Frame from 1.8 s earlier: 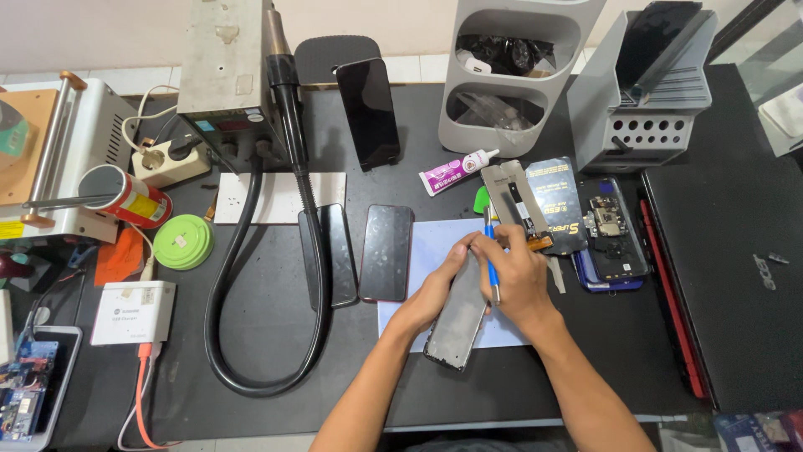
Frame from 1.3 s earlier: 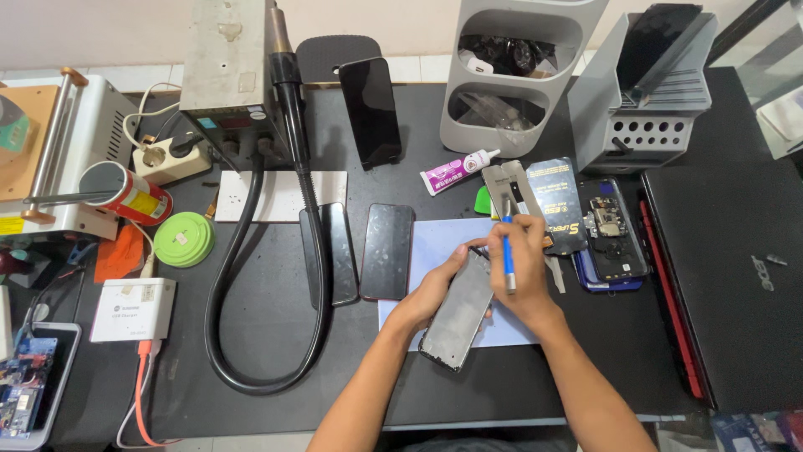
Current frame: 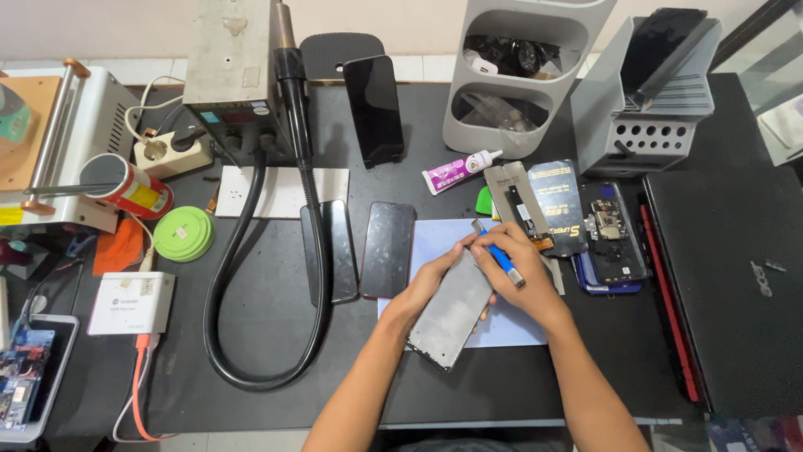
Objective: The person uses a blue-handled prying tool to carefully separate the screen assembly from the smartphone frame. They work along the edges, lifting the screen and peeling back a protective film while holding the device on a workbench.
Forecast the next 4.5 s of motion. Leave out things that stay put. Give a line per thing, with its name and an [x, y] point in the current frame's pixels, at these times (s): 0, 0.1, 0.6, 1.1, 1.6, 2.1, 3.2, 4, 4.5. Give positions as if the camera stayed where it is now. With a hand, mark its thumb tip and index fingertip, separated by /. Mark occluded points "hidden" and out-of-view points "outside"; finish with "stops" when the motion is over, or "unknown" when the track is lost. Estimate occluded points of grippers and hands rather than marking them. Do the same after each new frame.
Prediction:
left hand: [459, 240]/[486, 232] [459, 243]/[485, 236] [460, 240]/[495, 269] [441, 228]/[485, 249] [439, 229]/[482, 258] [439, 226]/[489, 264] [437, 225]/[487, 268] stops
right hand: [476, 252]/[477, 245] [477, 254]/[477, 247] [485, 244]/[477, 240] [480, 251]/[483, 246] [480, 255]/[486, 253] [487, 261]/[488, 252] [479, 261]/[479, 253] [475, 256]/[478, 257] [471, 265]/[474, 265]

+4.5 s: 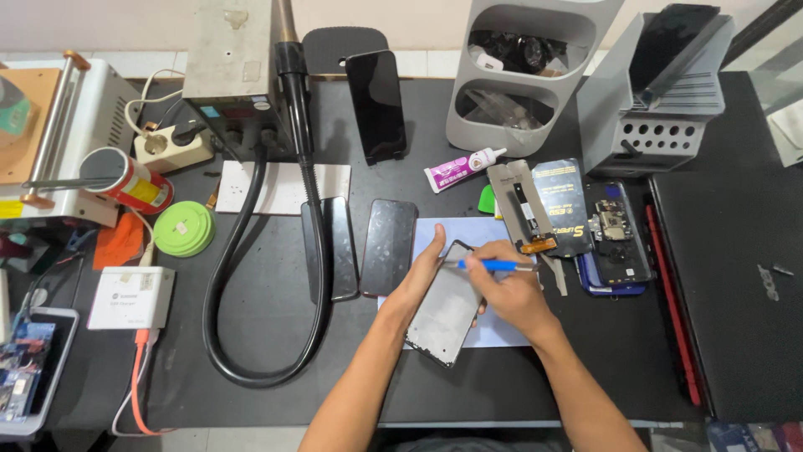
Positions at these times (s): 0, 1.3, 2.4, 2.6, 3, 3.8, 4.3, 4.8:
blue-handled prying tool: [491, 265] [482, 277] [485, 269] [496, 271] [475, 287] [487, 273] [478, 283] [483, 257]
left hand: [439, 225]/[483, 267] [435, 221]/[476, 279] [436, 219]/[478, 276] [440, 221]/[480, 280] [431, 221]/[471, 273] [444, 230]/[479, 255] [445, 224]/[481, 239] [444, 224]/[480, 250]
right hand: [473, 264]/[476, 264] [461, 269]/[465, 271] [461, 266]/[466, 272] [465, 267]/[466, 268] [452, 279]/[458, 281] [463, 273]/[467, 269] [458, 285]/[456, 275] [463, 263]/[459, 262]

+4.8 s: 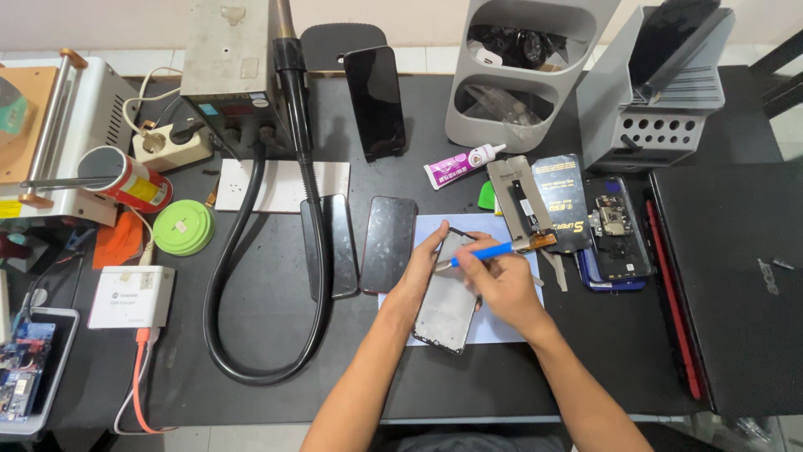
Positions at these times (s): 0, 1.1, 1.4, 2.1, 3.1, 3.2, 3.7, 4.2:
blue-handled prying tool: [483, 254] [494, 248] [486, 269] [488, 262] [500, 251] [511, 246] [492, 256] [500, 251]
left hand: [444, 221]/[480, 247] [449, 229]/[482, 264] [444, 228]/[478, 262] [451, 230]/[480, 266] [461, 231]/[469, 273] [461, 235]/[476, 271] [461, 229]/[466, 276] [453, 226]/[490, 262]
right hand: [464, 260]/[459, 259] [471, 250]/[469, 244] [462, 268]/[460, 259] [470, 255]/[465, 261] [482, 236]/[474, 256] [496, 230]/[484, 246] [473, 243]/[468, 264] [474, 249]/[474, 232]

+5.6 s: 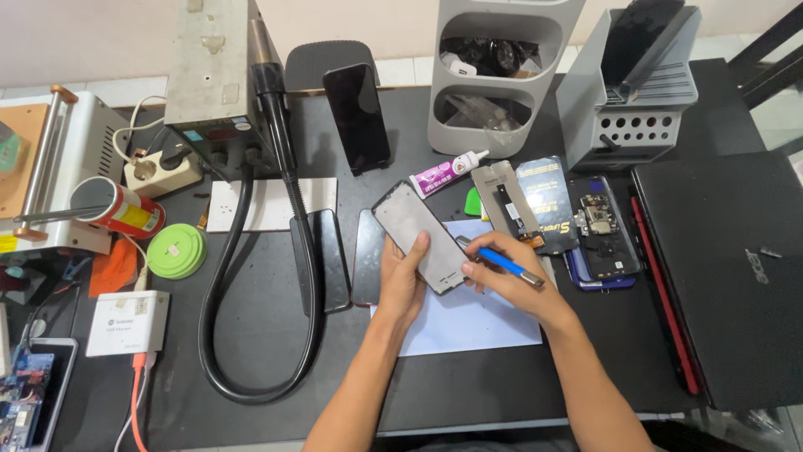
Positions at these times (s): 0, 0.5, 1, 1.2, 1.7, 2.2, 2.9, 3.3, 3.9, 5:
smartphone frame with grey panel: [423, 237] [426, 243] [427, 246] [429, 247] [437, 249] [437, 246] [424, 243] [434, 247] stops
left hand: [422, 235]/[416, 217] [440, 240]/[433, 233] [441, 243]/[433, 231] [446, 244]/[435, 232] [454, 247]/[443, 229] [453, 246]/[442, 231] [399, 225]/[437, 222] [407, 226]/[451, 235] stops
right hand: [465, 268]/[467, 257] [454, 270]/[460, 274] [460, 274]/[461, 274] [459, 259]/[461, 262] [463, 256]/[469, 255] [468, 253]/[471, 251] [481, 255]/[483, 251] [465, 254]/[469, 260] [463, 256]/[472, 271] [474, 252]/[477, 251]

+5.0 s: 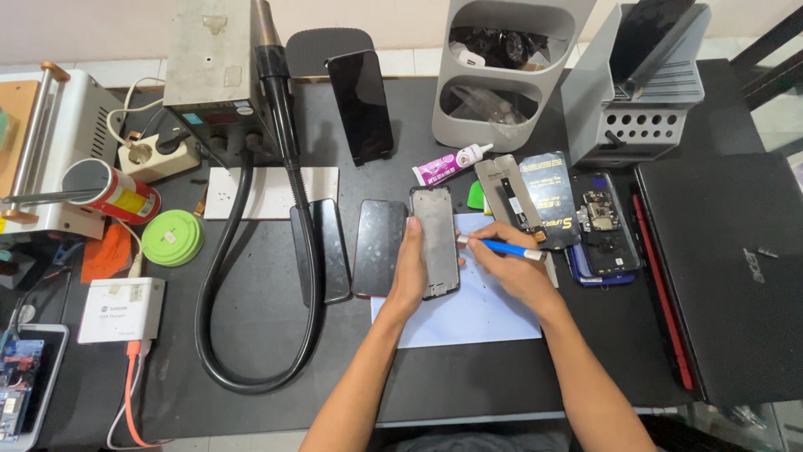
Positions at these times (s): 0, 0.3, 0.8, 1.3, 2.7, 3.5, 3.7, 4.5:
blue-handled prying tool: [502, 247] [498, 251] [497, 251] [498, 256] [500, 247] [497, 230] [495, 202] [519, 220]
right hand: [474, 247]/[476, 245] [471, 251]/[473, 254] [471, 249]/[473, 241] [467, 255]/[471, 256] [468, 243]/[476, 262] [463, 218]/[465, 223] [463, 192]/[469, 206] [491, 214]/[497, 207]

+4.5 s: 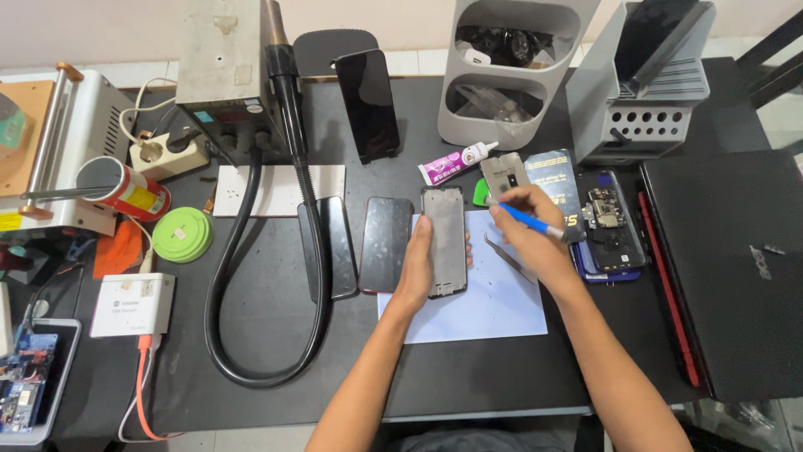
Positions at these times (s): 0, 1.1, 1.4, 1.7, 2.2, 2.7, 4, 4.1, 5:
blue-handled prying tool: [524, 218] [507, 268] [505, 305] [523, 298] [498, 317] [489, 323] [466, 245] [454, 236] [473, 228]
left hand: [423, 217]/[455, 220] [424, 222]/[457, 227] [413, 224]/[447, 221] [408, 221]/[455, 222] [406, 223]/[452, 223] [405, 224]/[453, 225] [414, 217]/[458, 221] [420, 217]/[458, 222] [420, 221]/[461, 231]
right hand: [496, 212]/[503, 205] [475, 261]/[484, 264] [474, 297]/[488, 300] [489, 287]/[495, 284] [474, 301]/[477, 289] [470, 305]/[474, 294] [453, 249]/[451, 227] [441, 239]/[439, 219] [458, 224]/[457, 212]

